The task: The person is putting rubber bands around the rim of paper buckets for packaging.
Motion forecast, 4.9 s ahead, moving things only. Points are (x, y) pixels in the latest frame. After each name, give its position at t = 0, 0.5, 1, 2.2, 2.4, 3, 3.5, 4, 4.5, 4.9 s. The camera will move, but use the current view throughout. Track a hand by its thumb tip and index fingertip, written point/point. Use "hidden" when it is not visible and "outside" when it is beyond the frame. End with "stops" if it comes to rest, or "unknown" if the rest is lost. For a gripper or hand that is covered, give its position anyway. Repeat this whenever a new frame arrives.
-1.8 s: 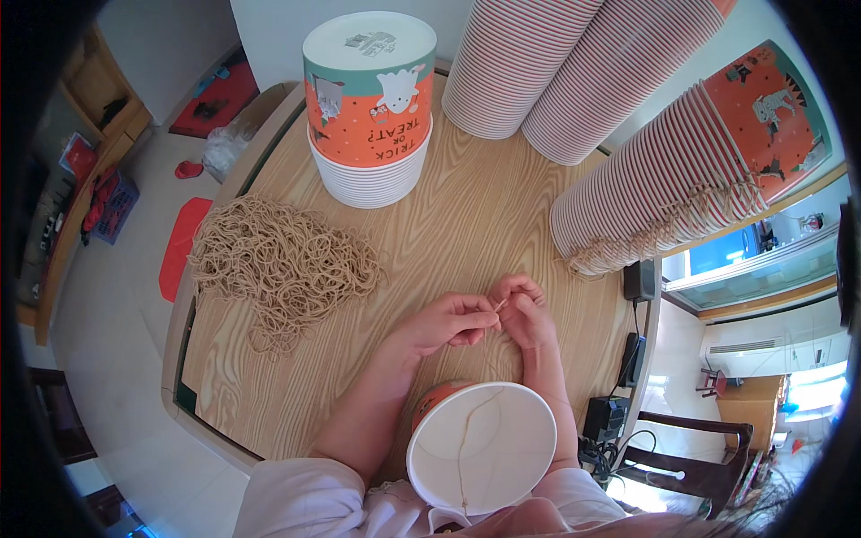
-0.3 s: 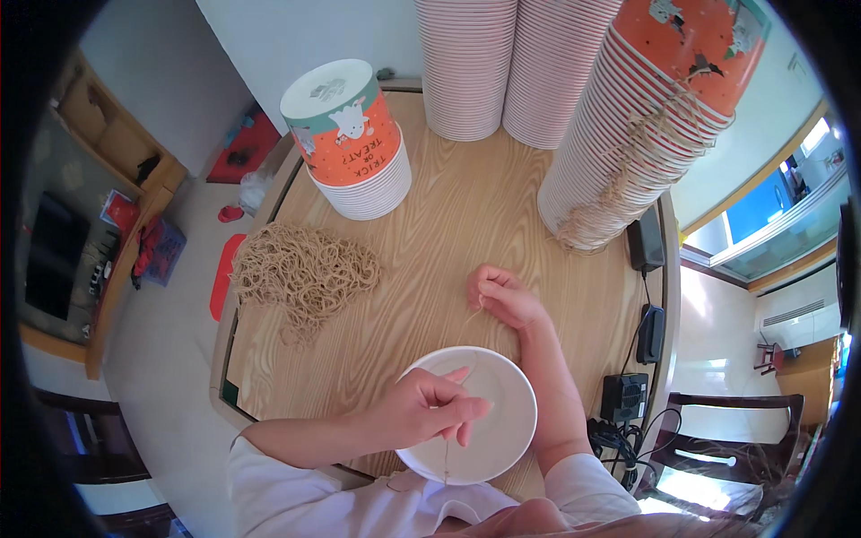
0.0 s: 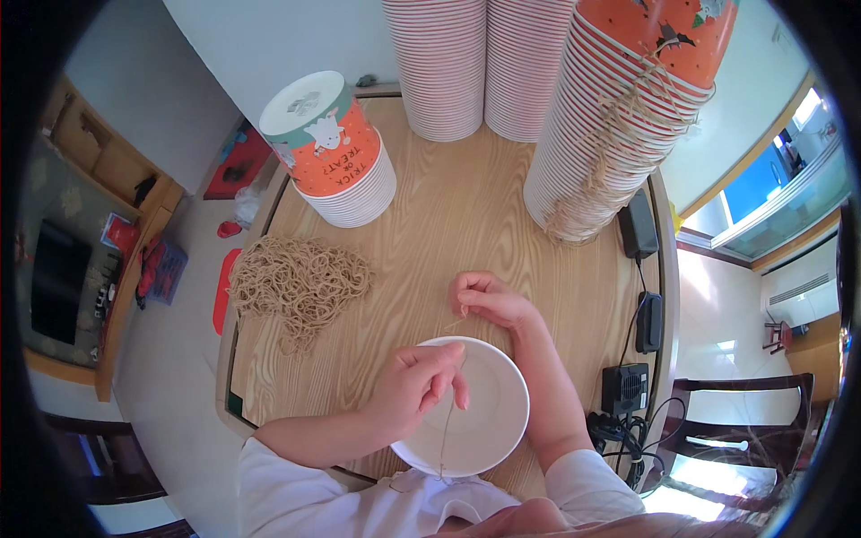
piece of tan twine: (452, 398) (453, 388) (425, 367) (435, 378) (436, 387) (455, 377) (461, 378) (446, 375) stops
left hand: (451, 342)/(426, 394) (434, 307)/(423, 351) (443, 335)/(452, 323) (461, 339)/(458, 330) (456, 356)/(449, 351) (455, 336)/(472, 341) (471, 341)/(476, 336) (466, 325)/(468, 319) (467, 319)/(474, 319) (461, 331)/(471, 330)
right hand: (458, 293)/(466, 304) (455, 303)/(462, 310) (470, 297)/(472, 305) (473, 302)/(474, 306) (470, 307)/(471, 310) (479, 310)/(486, 310) (487, 311)/(497, 308) (477, 328)/(488, 318) (468, 342)/(476, 327) (466, 338)/(481, 318)

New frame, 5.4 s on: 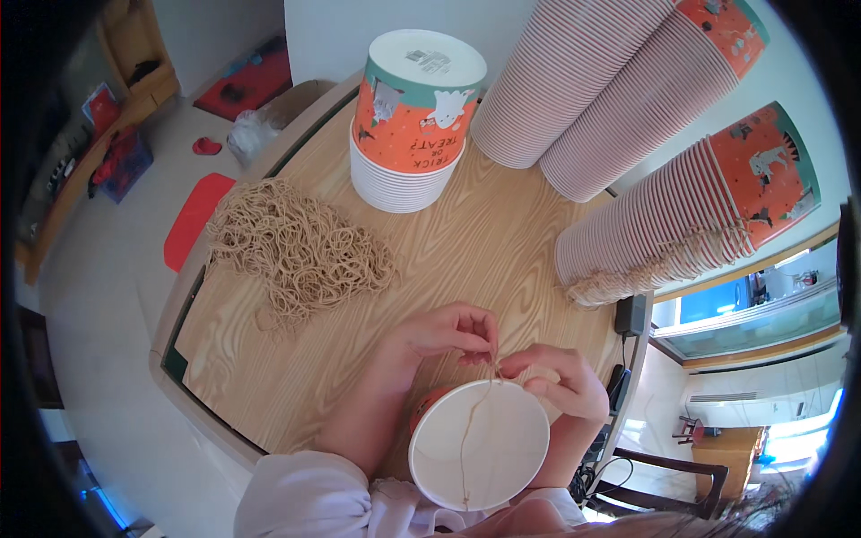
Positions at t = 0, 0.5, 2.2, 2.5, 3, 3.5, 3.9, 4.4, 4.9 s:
piece of tan twine: (472, 410) (482, 424) (482, 420) (492, 424) (489, 424) (491, 423) (484, 413) (491, 418) (492, 417)
left hand: (487, 349)/(489, 350) (486, 361)/(497, 351) (494, 387)/(502, 382) (494, 387)/(501, 383) (498, 385)/(506, 379) (497, 387)/(510, 378) (493, 375)/(503, 370) (492, 369)/(503, 361) (501, 367)/(508, 358)
right hand: (523, 384)/(510, 369) (519, 395)/(505, 387) (518, 392)/(515, 379) (519, 386)/(514, 373) (517, 383)/(513, 369) (523, 378)/(521, 361) (511, 395)/(505, 382) (516, 394)/(510, 386) (515, 385)/(511, 376)

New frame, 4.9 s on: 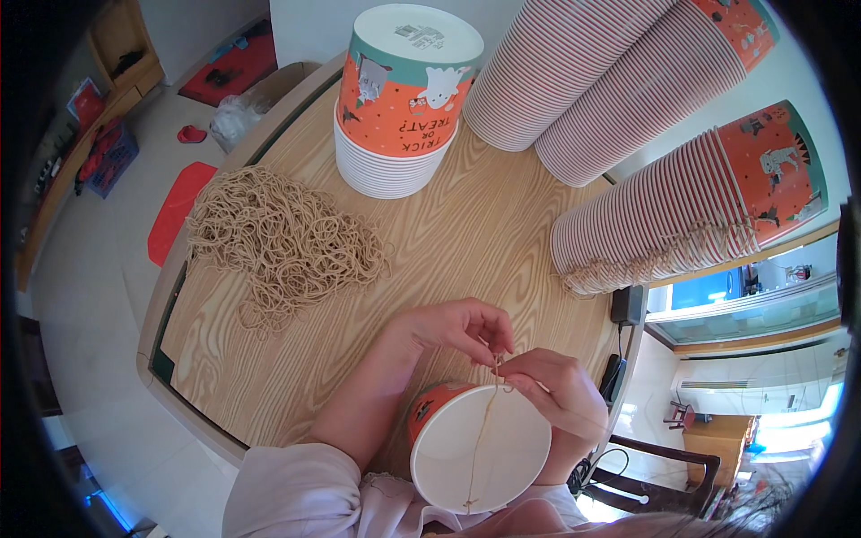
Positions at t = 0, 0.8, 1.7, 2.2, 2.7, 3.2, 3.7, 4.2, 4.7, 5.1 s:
orange Halloween paper bucket: (479, 445) (479, 446) (479, 445) (478, 445) (480, 438) (481, 439) (480, 431) stops
piece of tan twine: (487, 413) (486, 411) (495, 406) (506, 412) (504, 414) (506, 409) (514, 405) (512, 401) (507, 398) (502, 398)
left hand: (496, 361)/(503, 351) (495, 356)/(504, 347) (502, 344)/(503, 341) (501, 363)/(512, 357) (499, 369)/(506, 360) (513, 363)/(519, 353) (508, 361)/(512, 366) (509, 356)/(513, 353) (507, 359)/(512, 354) (510, 350)/(517, 346)
right hand: (511, 381)/(507, 371) (518, 376)/(511, 370) (524, 360)/(526, 350) (521, 367)/(519, 352) (525, 369)/(525, 354) (519, 365)/(517, 350) (530, 364)/(530, 351) (530, 358)/(534, 344) (537, 353)/(541, 339) (536, 356)/(535, 342)

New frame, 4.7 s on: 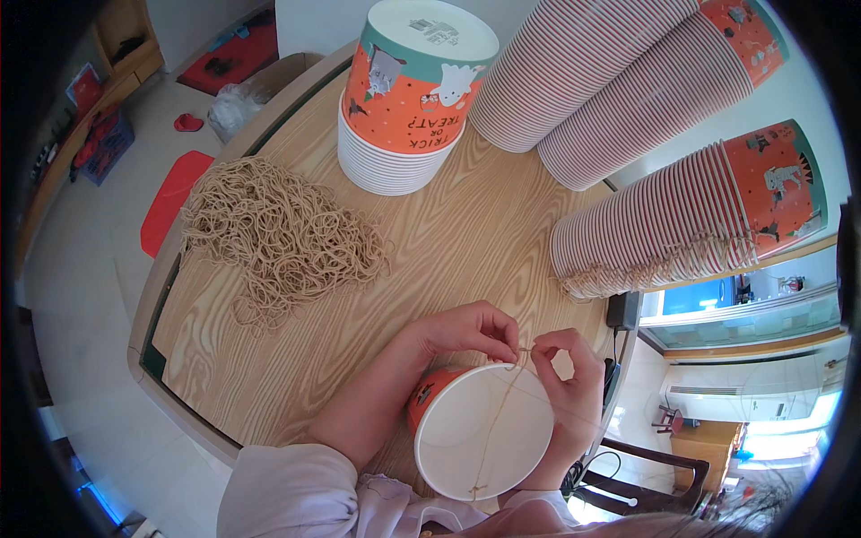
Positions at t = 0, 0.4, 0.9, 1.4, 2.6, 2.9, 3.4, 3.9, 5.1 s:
orange Halloween paper bucket: (480, 430) (479, 430) (475, 433) (476, 435) (478, 438) (480, 442) (479, 443) (477, 450) (477, 450)
piece of tan twine: (504, 401) (500, 401) (512, 401) (526, 407) (519, 400) (517, 400) (509, 404) (524, 403) (536, 406)
left hand: (505, 361)/(510, 357) (508, 352)/(515, 348) (503, 362)/(507, 358) (498, 373)/(500, 369) (507, 370)/(511, 369) (507, 375)/(508, 375) (506, 376)/(509, 379) (500, 379)/(505, 379) (488, 387)/(492, 389)
right hand: (536, 356)/(541, 343) (536, 360)/(536, 346) (528, 368)/(528, 355) (541, 378)/(544, 369) (535, 349)/(540, 341) (536, 349)/(540, 343) (531, 361)/(537, 355) (533, 367)/(541, 364) (542, 371)/(549, 367)

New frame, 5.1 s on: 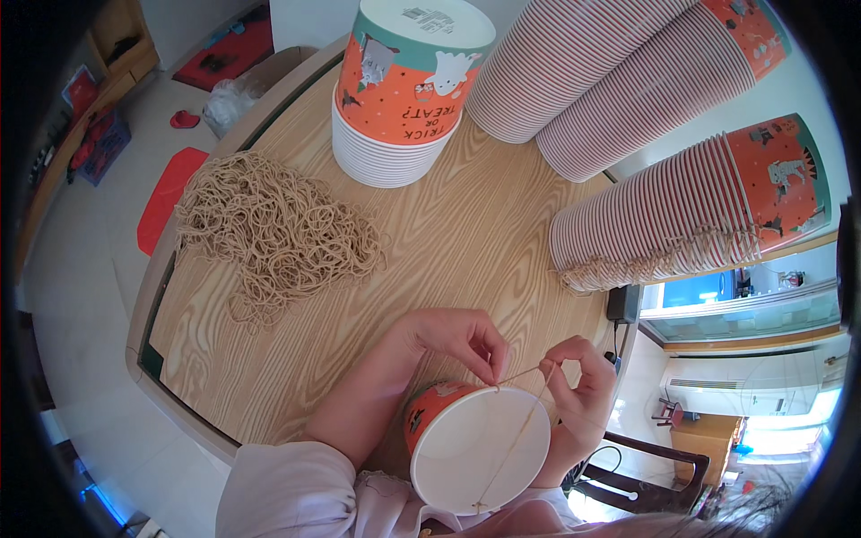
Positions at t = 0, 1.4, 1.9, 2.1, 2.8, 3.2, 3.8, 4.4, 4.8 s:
orange Halloween paper bucket: (476, 447) (393, 450) (388, 432) (376, 405) (373, 372) (379, 378) (463, 344) hidden (814, 166)
piece of tan twine: (537, 401) (484, 440) (455, 428) (444, 422) (439, 415) (452, 413) (493, 326) hidden (794, 184)
left hand: (488, 381)/(491, 383) (322, 401)/(326, 375) (302, 408)/(307, 386) (265, 390)/(264, 347) (259, 351)/(250, 312) (265, 355)/(253, 313) (344, 400)/(358, 351) unknown
right hand: (543, 365)/(550, 361) (498, 419)/(502, 404) (466, 387)/(465, 370) (452, 411)/(453, 386) (440, 432)/(443, 430) (456, 413)/(455, 403) (571, 358)/(547, 306) unknown

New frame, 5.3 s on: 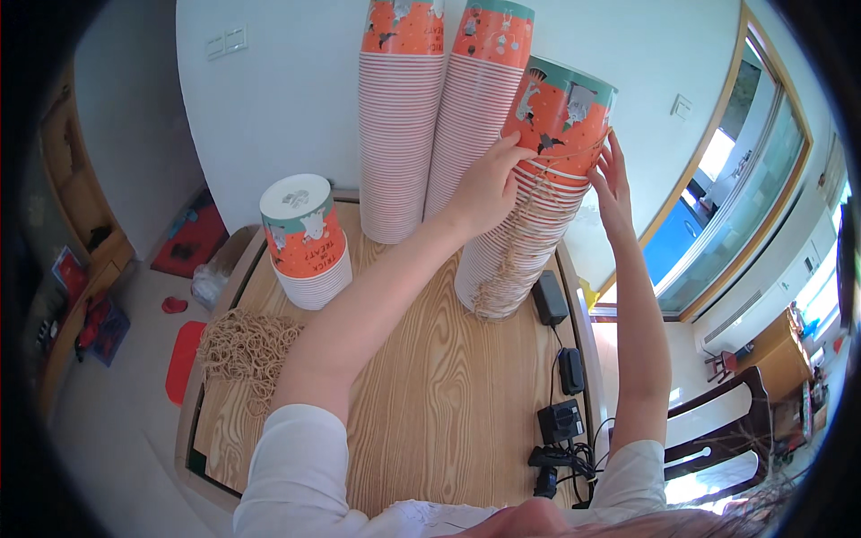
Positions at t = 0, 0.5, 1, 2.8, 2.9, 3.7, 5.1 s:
orange Halloween paper bucket: (561, 118) (557, 119) (555, 122) (541, 124) (541, 124) (541, 124) hidden
orange Halloween paper bucket: (303, 225) (303, 225) (303, 225) (313, 216) (311, 229) (371, 367) (385, 360)
left hand: (509, 174)/(530, 152) (512, 188)/(538, 159) (516, 202)/(545, 173) (268, 217)/(271, 215) (270, 223)/(273, 219) (345, 342)/(348, 334) (233, 366)/(231, 365)
right hand: (591, 167)/(611, 132) (596, 158)/(605, 131) (597, 165)/(606, 143) (368, 210)/(360, 211) (375, 214)/(366, 212) (460, 368)/(443, 372) (412, 451)/(424, 429)

